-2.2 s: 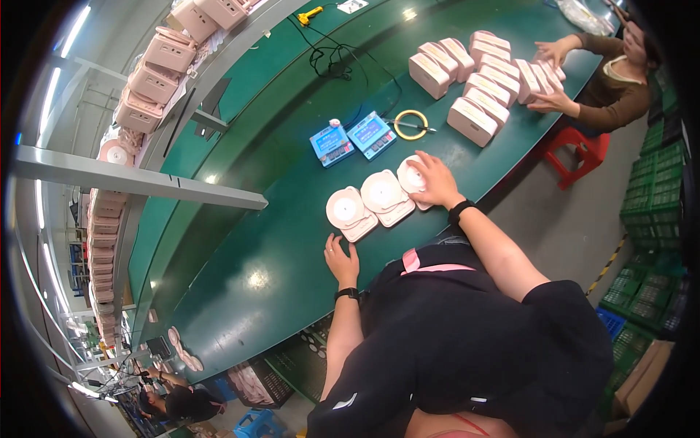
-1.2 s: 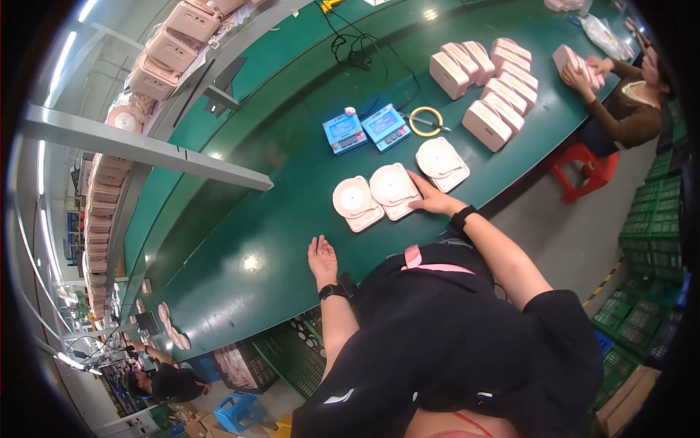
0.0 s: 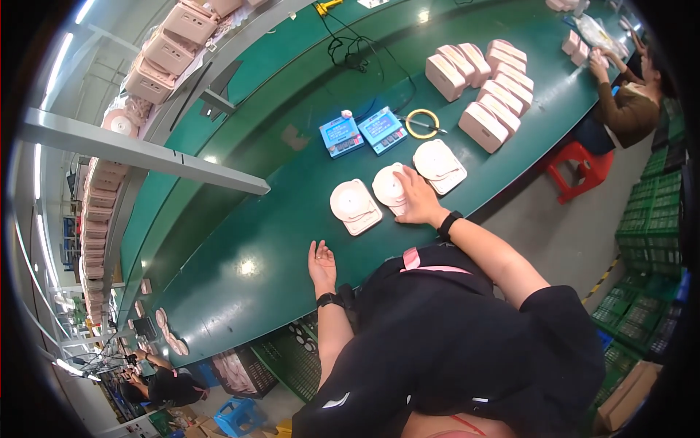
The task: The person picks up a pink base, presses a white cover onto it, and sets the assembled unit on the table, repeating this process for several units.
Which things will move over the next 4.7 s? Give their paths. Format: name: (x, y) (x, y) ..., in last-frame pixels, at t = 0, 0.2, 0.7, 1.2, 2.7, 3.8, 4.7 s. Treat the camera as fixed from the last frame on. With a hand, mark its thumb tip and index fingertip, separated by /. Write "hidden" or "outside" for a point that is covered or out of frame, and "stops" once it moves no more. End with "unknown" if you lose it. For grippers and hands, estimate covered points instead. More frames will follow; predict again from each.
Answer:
left hand: (312, 248)/(314, 240) (311, 248)/(314, 240) (310, 248)/(313, 240) (310, 248)/(313, 240) (370, 212)/(328, 202) (364, 219)/(328, 210) (360, 221)/(331, 204)

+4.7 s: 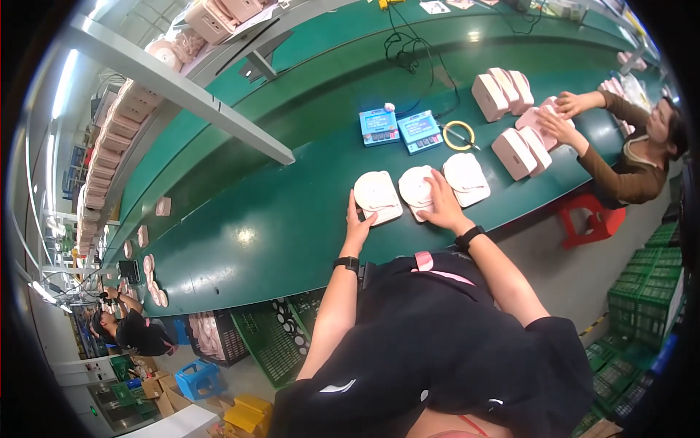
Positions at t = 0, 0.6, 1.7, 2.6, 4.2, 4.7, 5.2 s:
right hand: (421, 213)/(426, 177) (423, 211)/(427, 178) (459, 206)/(479, 177) (457, 207)/(476, 178) unknown

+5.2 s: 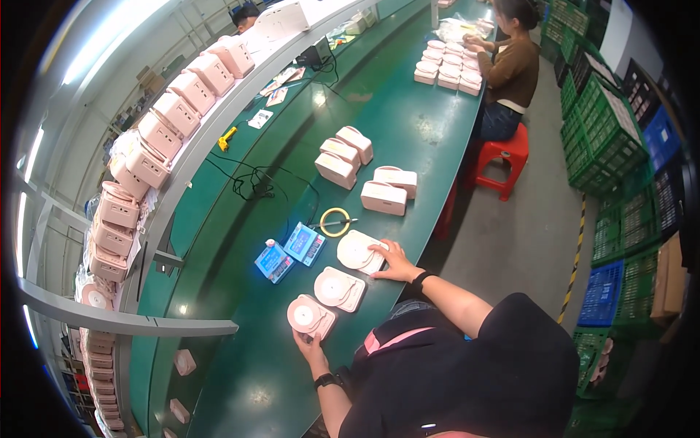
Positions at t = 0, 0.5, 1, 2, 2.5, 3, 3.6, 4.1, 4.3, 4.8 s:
pink record-player-shaped unit: (311, 319) (312, 320) (313, 318) (313, 316) (313, 317) (312, 317) (313, 317) (301, 292) (333, 250) (381, 220)
left hand: (320, 334)/(296, 325) (321, 334)/(297, 327) (322, 334)/(299, 328) (322, 332)/(299, 327) (323, 332)/(300, 327) (317, 332)/(298, 326) (306, 325)/(303, 324) (293, 296)/(281, 297) (322, 255)/(303, 252) (382, 213)/(350, 222)
right hand: (372, 278)/(369, 249) (379, 256)/(379, 238) (383, 249)/(380, 238) (381, 256)/(381, 236) (380, 256)/(380, 236) (379, 267)/(379, 234) (378, 269)/(375, 237) (379, 271)/(376, 239) (377, 273)/(377, 241) (372, 272)/(377, 245)

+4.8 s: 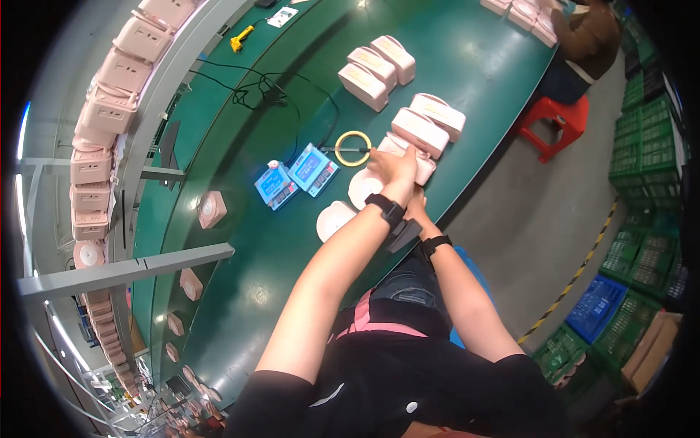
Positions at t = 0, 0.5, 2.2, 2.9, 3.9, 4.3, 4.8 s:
pink record-player-shaped unit: (408, 160) (423, 136) stops
pink record-player-shaped unit: (339, 223) (339, 223) (339, 223) (345, 225) (291, 241) (307, 232) (302, 232)
pink record-player-shaped unit: (372, 192) (381, 190) (426, 160) (399, 161) stops
pink record-player-shaped unit: (212, 208) (212, 208) (255, 171) (320, 228) (305, 294) (184, 361) (184, 361)
left hand: (410, 149)/(371, 150) (402, 137)/(378, 137) (240, 186)/(221, 160) (335, 251)/(303, 239) (279, 329)/(284, 321) (254, 314)/(244, 316) (230, 292)/(225, 292)
right hand: (385, 212)/(398, 180) (391, 219)/(398, 186) (445, 163)/(451, 158) (358, 248)/(347, 206) (323, 283)/(289, 266) (330, 251)/(310, 224) (313, 248)/(301, 218)

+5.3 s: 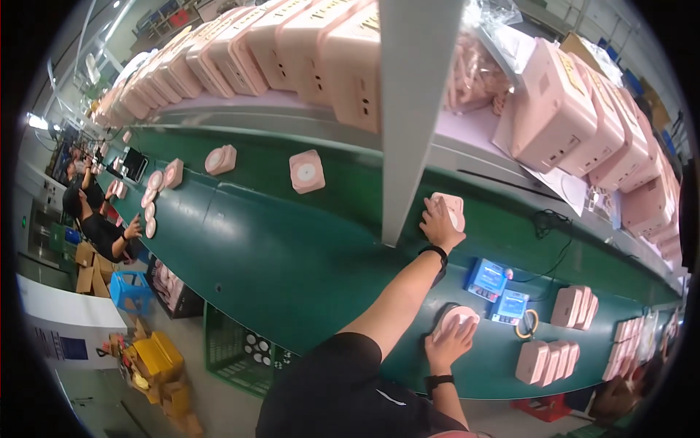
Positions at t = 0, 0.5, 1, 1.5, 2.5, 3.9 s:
pink record-player-shaped unit: (455, 326) (480, 338) (480, 333) stops
pink record-player-shaped unit: (446, 212) (424, 336) (439, 317) (434, 309) (444, 315) hidden
left hand: (461, 231)/(440, 198) (408, 334)/(432, 307) (432, 328)/(421, 299) (422, 315)/(414, 300) (434, 319)/(426, 295) unknown
right hand: (438, 335)/(462, 315) (462, 352)/(483, 331) (469, 347)/(486, 328) (469, 343)/(480, 326) (477, 343)/(489, 324) (475, 346)/(491, 330)

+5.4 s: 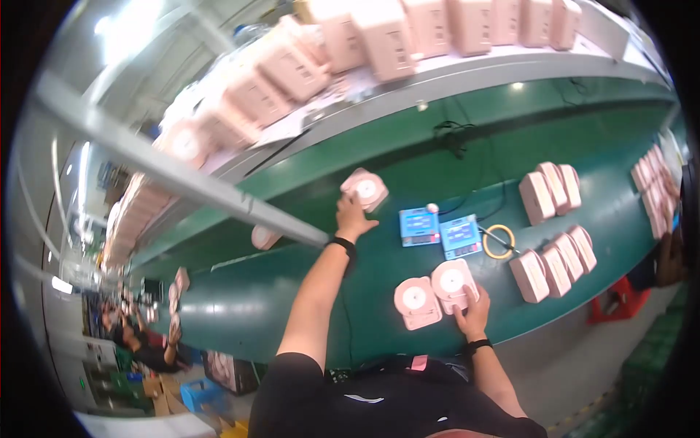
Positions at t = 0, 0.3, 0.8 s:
pink record-player-shaped unit: (364, 189) (380, 182) (351, 274)
left hand: (376, 224)/(357, 193) (378, 206)/(376, 171) (351, 293)/(330, 257)
right hand: (455, 307)/(466, 287) (450, 310)/(464, 289) (505, 280)/(519, 264)

